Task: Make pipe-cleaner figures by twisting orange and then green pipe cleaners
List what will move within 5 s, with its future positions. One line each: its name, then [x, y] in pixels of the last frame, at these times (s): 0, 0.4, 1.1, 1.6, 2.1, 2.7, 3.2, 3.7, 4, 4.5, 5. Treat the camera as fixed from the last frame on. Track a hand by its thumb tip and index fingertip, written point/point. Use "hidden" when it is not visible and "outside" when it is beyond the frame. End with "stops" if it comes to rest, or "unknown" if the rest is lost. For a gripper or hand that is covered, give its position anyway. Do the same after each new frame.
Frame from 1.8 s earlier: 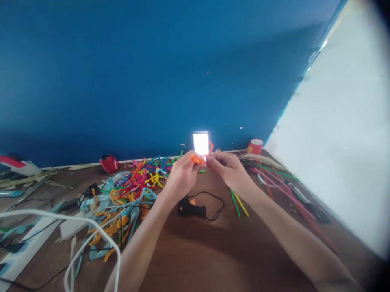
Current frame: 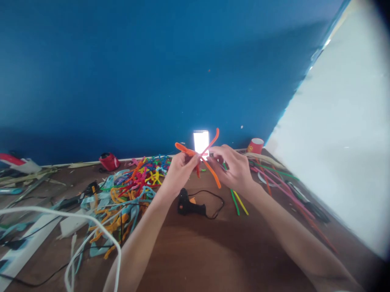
orange pipe-cleaner figure: [199, 157] [200, 158] [202, 159] [198, 159] [200, 161] [197, 157] [199, 158] [199, 160] [197, 158] [203, 164] [199, 158]
left hand: [201, 153]/[200, 163] [206, 157]/[205, 165] [207, 162]/[206, 163] [204, 157]/[203, 163] [201, 161]/[203, 166] [202, 155]/[200, 161] [202, 160]/[205, 165] [206, 160]/[205, 164] [203, 156]/[201, 163] [202, 162]/[205, 167] [205, 157]/[203, 161]
right hand: [210, 159]/[207, 155] [210, 163]/[205, 162] [207, 155]/[212, 169] [214, 163]/[203, 156] [206, 159]/[209, 169] [213, 160]/[209, 153] [209, 160]/[208, 166] [205, 160]/[210, 168] [213, 163]/[205, 156] [205, 159]/[210, 170] [211, 161]/[208, 160]

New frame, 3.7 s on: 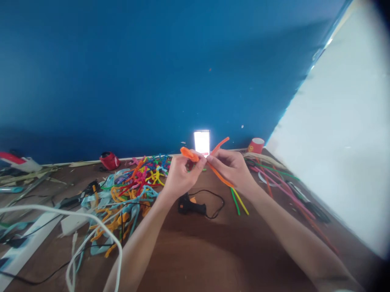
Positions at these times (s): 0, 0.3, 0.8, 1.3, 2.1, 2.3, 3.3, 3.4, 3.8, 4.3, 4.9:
orange pipe-cleaner figure: [200, 159] [198, 157] [204, 164] [200, 157] [205, 164] [203, 158] [208, 164] [208, 162] [199, 157] [199, 156] [196, 162]
right hand: [207, 159]/[211, 168] [214, 163]/[206, 155] [207, 158]/[211, 169] [212, 160]/[209, 160] [207, 161]/[208, 169] [209, 157]/[211, 167] [209, 159]/[213, 169] [209, 158]/[215, 169] [215, 159]/[215, 156] [212, 163]/[208, 165] [210, 159]/[211, 165]

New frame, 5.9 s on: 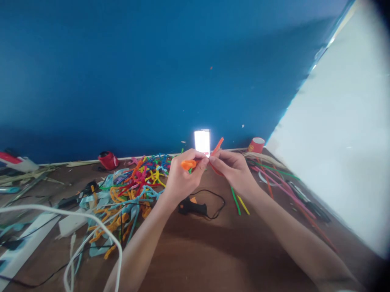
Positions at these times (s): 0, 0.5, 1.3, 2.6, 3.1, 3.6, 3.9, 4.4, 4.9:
orange pipe-cleaner figure: [197, 162] [196, 159] [209, 173] [199, 160] [198, 162] [196, 166] [195, 169] [191, 165] [193, 164]
left hand: [207, 160]/[207, 164] [209, 157]/[208, 164] [207, 167]/[215, 170] [208, 160]/[206, 167] [209, 166]/[211, 165] [216, 168]/[212, 172] [214, 169]/[209, 176] [206, 164]/[201, 173] [210, 161]/[210, 167]
right hand: [210, 158]/[214, 168] [215, 163]/[208, 158] [213, 160]/[219, 171] [214, 165]/[214, 171] [210, 161]/[214, 172] [211, 166]/[215, 170] [211, 166]/[218, 171] [214, 170]/[207, 164] [219, 166]/[210, 161]

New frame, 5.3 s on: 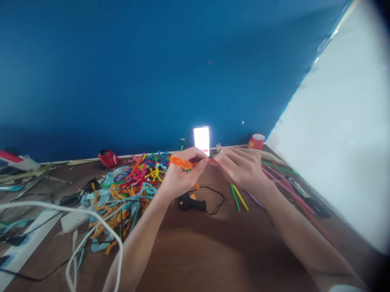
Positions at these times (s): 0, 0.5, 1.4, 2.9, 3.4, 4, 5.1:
orange pipe-cleaner figure: [194, 165] [195, 174] [192, 165] [197, 174] [194, 168] [190, 163] [192, 169]
left hand: [210, 161]/[210, 167] [210, 169]/[215, 168] [209, 156]/[207, 163] [206, 161]/[209, 165] [211, 162]/[212, 162] [209, 154]/[209, 162] [208, 160]/[208, 162]
right hand: [216, 159]/[218, 166] [214, 159]/[220, 176] [214, 159]/[213, 164] [211, 159]/[217, 171] [211, 156]/[219, 170] [219, 162]/[207, 157] [213, 155]/[218, 164]

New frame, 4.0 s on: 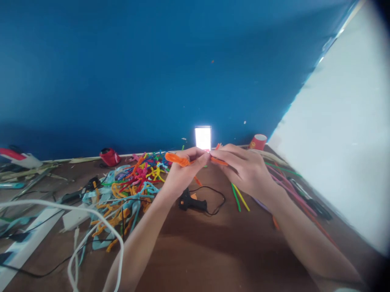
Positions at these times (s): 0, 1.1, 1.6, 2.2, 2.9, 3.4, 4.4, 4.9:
orange pipe-cleaner figure: [191, 162] [194, 169] [188, 162] [199, 169] [197, 167] [190, 165] [208, 185] [213, 205]
left hand: [211, 154]/[211, 162] [210, 160]/[210, 162] [209, 154]/[205, 164] [212, 163]/[211, 167] [217, 158]/[212, 165] [211, 152]/[210, 164] [236, 186]/[226, 189] [239, 214]/[233, 219]
right hand: [221, 162]/[209, 156] [215, 155]/[220, 164] [217, 160]/[207, 154] [214, 157]/[222, 168] [218, 158]/[222, 175] [214, 164]/[210, 158] [231, 146]/[222, 162] [207, 179]/[213, 181]

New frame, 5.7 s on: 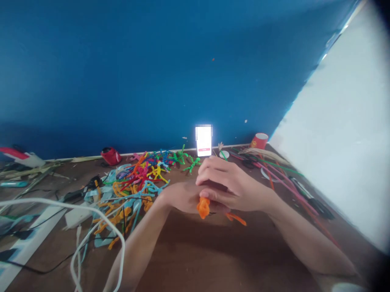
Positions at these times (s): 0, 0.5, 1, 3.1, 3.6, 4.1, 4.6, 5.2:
orange pipe-cleaner figure: [208, 208] [197, 193] [185, 165] [178, 161] [184, 162] [181, 160] [168, 159] [187, 179]
left hand: [224, 213]/[214, 206] [224, 202]/[218, 204] [209, 157]/[206, 170] [199, 148]/[197, 156] [207, 150]/[204, 157] [201, 147]/[199, 157] [195, 148]/[188, 165] [203, 157]/[198, 164]
right hand: [202, 195]/[200, 190] [218, 176]/[208, 175] [211, 172]/[207, 164] [295, 194]/[267, 196] unknown

